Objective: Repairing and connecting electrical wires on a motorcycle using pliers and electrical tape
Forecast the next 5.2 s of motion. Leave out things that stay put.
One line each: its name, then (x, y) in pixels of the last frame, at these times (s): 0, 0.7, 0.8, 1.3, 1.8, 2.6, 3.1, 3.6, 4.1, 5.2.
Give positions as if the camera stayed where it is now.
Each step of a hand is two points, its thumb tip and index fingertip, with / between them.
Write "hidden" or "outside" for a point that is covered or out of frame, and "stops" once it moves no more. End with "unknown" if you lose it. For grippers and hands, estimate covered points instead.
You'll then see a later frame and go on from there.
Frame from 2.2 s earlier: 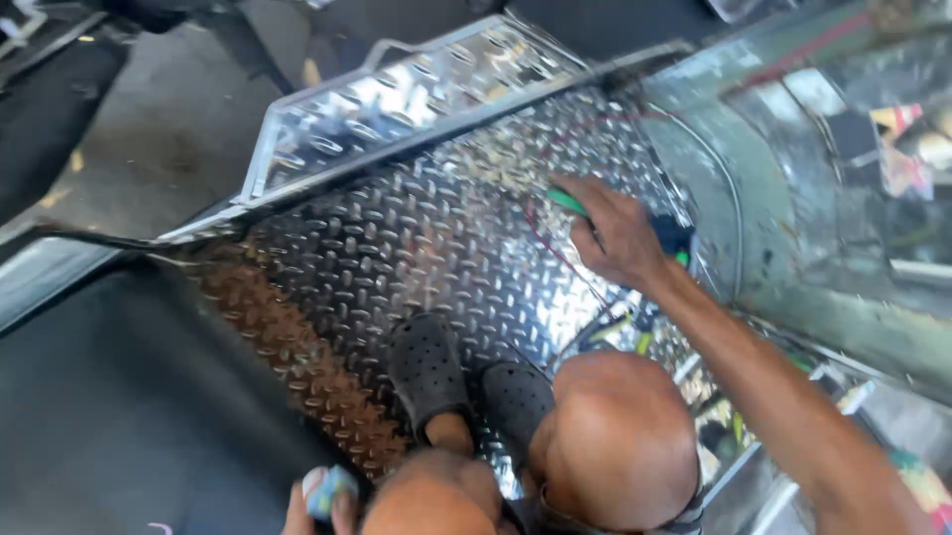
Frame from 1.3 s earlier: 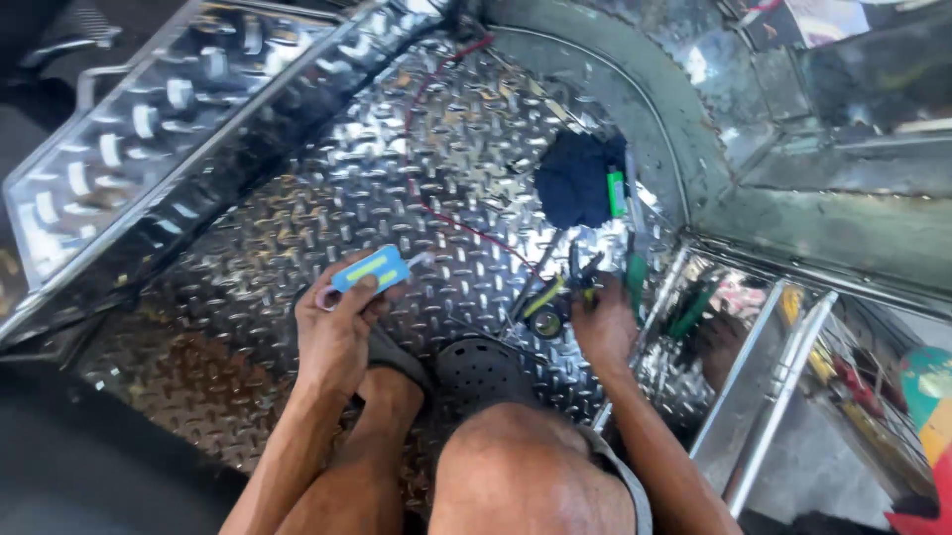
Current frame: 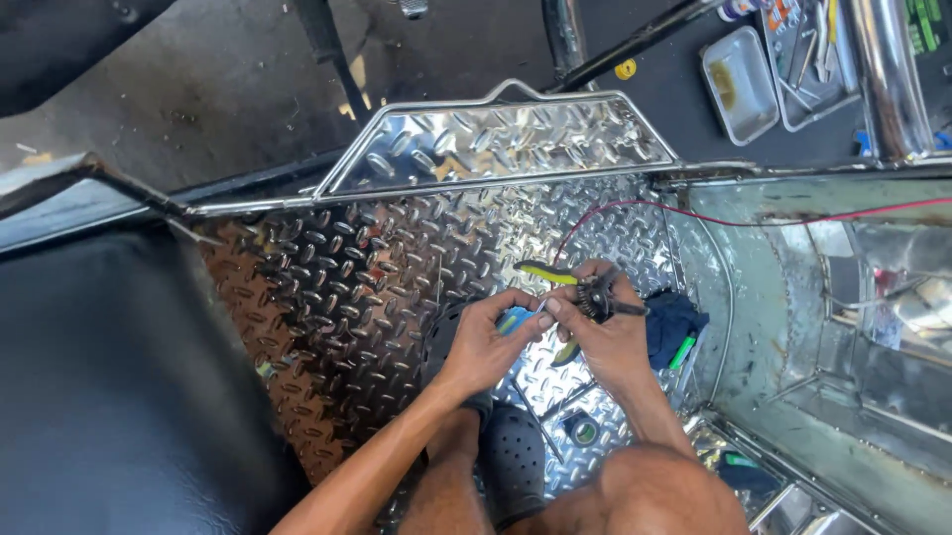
blue LED module with short leads: (515, 318) (511, 334) (504, 322) (482, 302) (490, 304) (489, 305) (494, 308) (492, 304) (481, 308) (483, 310)
yellow and black wire stripper pliers: (574, 299) (560, 292) (558, 292) (552, 329) (536, 326) (534, 319) (534, 323) (579, 331) (542, 334) (532, 321)
left hand: (545, 317)/(543, 309) (518, 302)/(513, 299) (522, 304)/(512, 301) (506, 289)/(503, 290) (506, 292)/(506, 289) (508, 295)/(507, 290) (509, 301)/(511, 309) (524, 319)/(524, 332) (503, 305)/(496, 303) (503, 304)/(501, 301)
right hand: (554, 300)/(580, 275) (534, 295)/(563, 268) (534, 295)/(561, 267) (531, 338)/(531, 325) (518, 337)/(520, 300) (523, 329)/(516, 325) (533, 336)/(519, 308) (586, 309)/(587, 302) (528, 351)/(517, 344) (524, 336)/(516, 334)

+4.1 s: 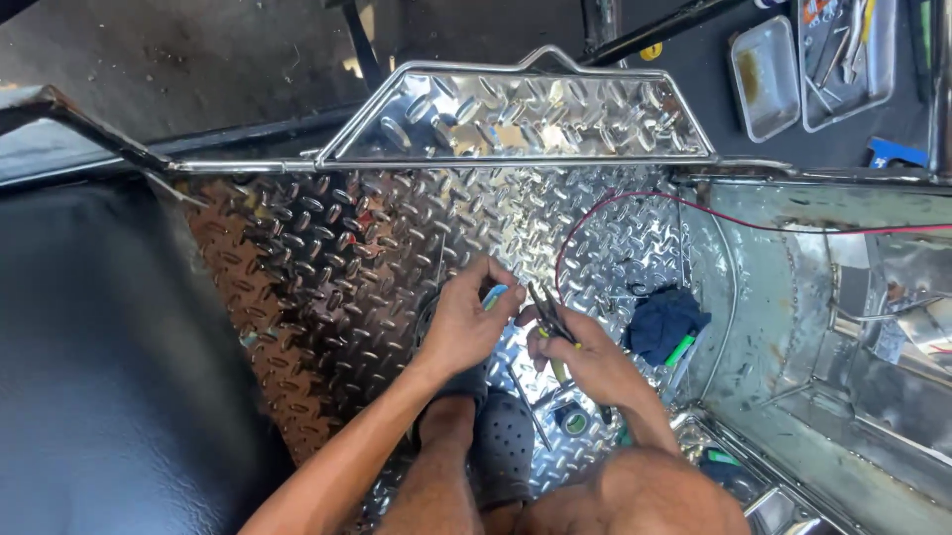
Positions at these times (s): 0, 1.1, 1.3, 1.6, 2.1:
blue LED module with short leads: (494, 296) (496, 298) (499, 301) (503, 306) (509, 313)
yellow and black wire stripper pliers: (553, 327) (544, 313) (547, 317) (545, 320) (631, 333)
left hand: (519, 295)/(510, 292) (518, 293)/(516, 290) (518, 295)/(518, 292) (525, 294)/(524, 298) (534, 313)/(536, 315)
right hand: (539, 344)/(527, 335) (536, 328)/(527, 324) (542, 328)/(529, 317) (536, 328)/(527, 309) (629, 288)/(622, 282)

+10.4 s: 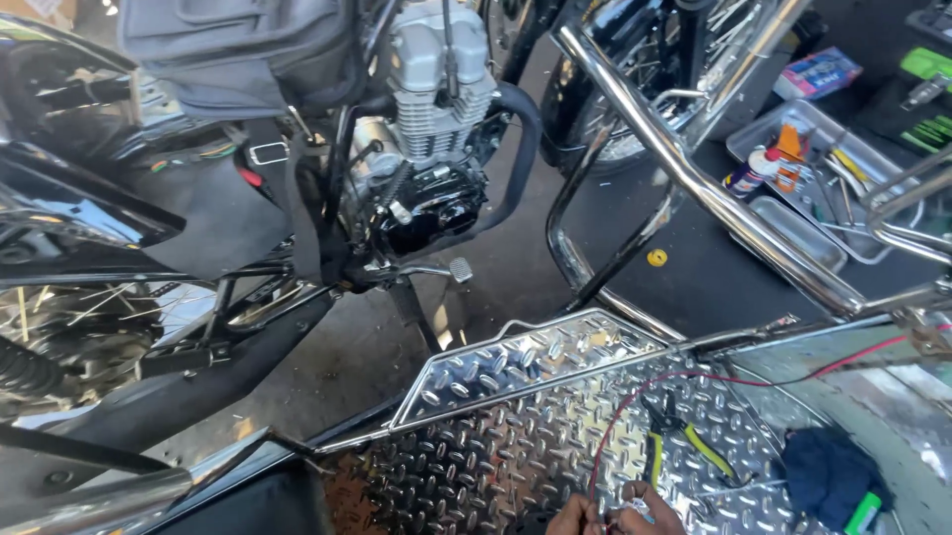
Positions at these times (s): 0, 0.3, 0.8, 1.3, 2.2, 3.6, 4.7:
blue LED module with short leads: hidden outside outside outside outside outside (714, 509)
long red and black wire: (618, 417) (607, 428) (638, 387) (639, 395) (632, 390) (655, 463) (655, 463)
right hand: (616, 510)/(619, 502) (622, 502)/(632, 493) (641, 510)/(647, 491) outside/(697, 523) (755, 521)/(768, 497) outside (726, 519)/(733, 497)

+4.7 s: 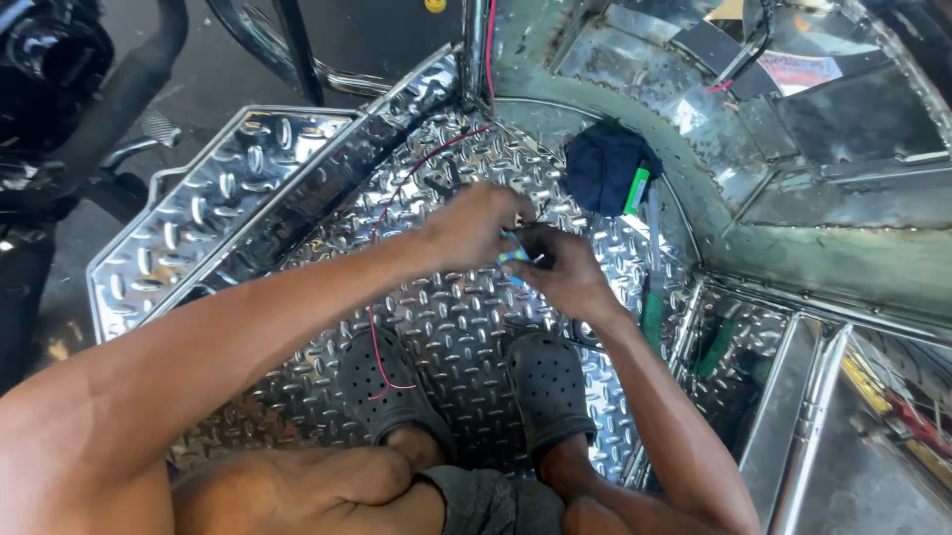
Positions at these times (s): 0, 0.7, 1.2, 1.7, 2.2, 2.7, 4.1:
green-handled utility knife: (652, 315) (652, 315) (652, 315) (652, 315) (655, 308) (602, 267) (638, 266)
blue LED module with short leads: (513, 256) (423, 183) (456, 185) (462, 182) (478, 180) (499, 198) (548, 235)
left hand: (520, 252)/(530, 229) (422, 207)/(424, 194) (453, 197)/(468, 172) (473, 199)/(462, 195) (472, 208)/(460, 192) (501, 227)/(507, 180) (562, 234)/(569, 226)
right hand: (507, 264)/(515, 240) (486, 222)/(479, 201) (647, 264)/(651, 252) (661, 252)/(665, 246) (640, 308)/(659, 292) (594, 307)/(594, 249) (641, 276)/(602, 250)

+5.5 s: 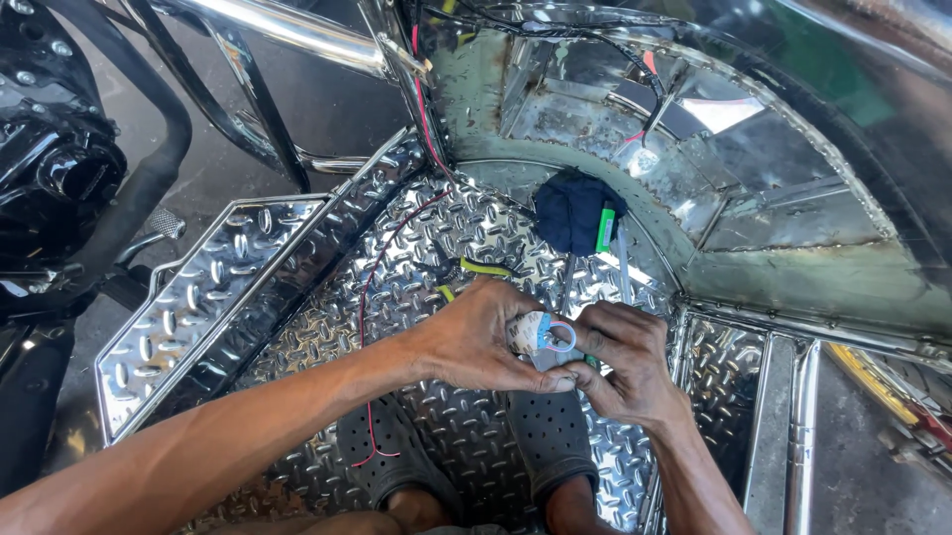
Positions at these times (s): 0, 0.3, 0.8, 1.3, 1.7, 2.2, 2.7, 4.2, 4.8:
green-handled utility knife: (580, 358) (581, 356) (594, 362) (587, 372) (582, 363) (586, 378) (591, 368) (617, 301) (543, 310)
blue LED module with short leads: (535, 333) (538, 333) (542, 332) (531, 337) (528, 331) (534, 346) (534, 333) (501, 264) (511, 270)
left hand: (568, 386)/(559, 353) (569, 383)/(560, 356) (545, 357)/(580, 344) (543, 367)/(564, 360) (543, 361)/(561, 349) (543, 376)/(561, 374) (542, 365)/(560, 352) (489, 273)/(492, 252) (498, 285)/(507, 262)
right hand: (567, 370)/(549, 337) (567, 372)/(553, 332) (582, 374)/(560, 330) (572, 379)/(548, 351) (566, 369)/(545, 348) (575, 387)/(547, 366) (575, 374)/(549, 349) (611, 330)/(605, 315) (551, 334)/(543, 299)

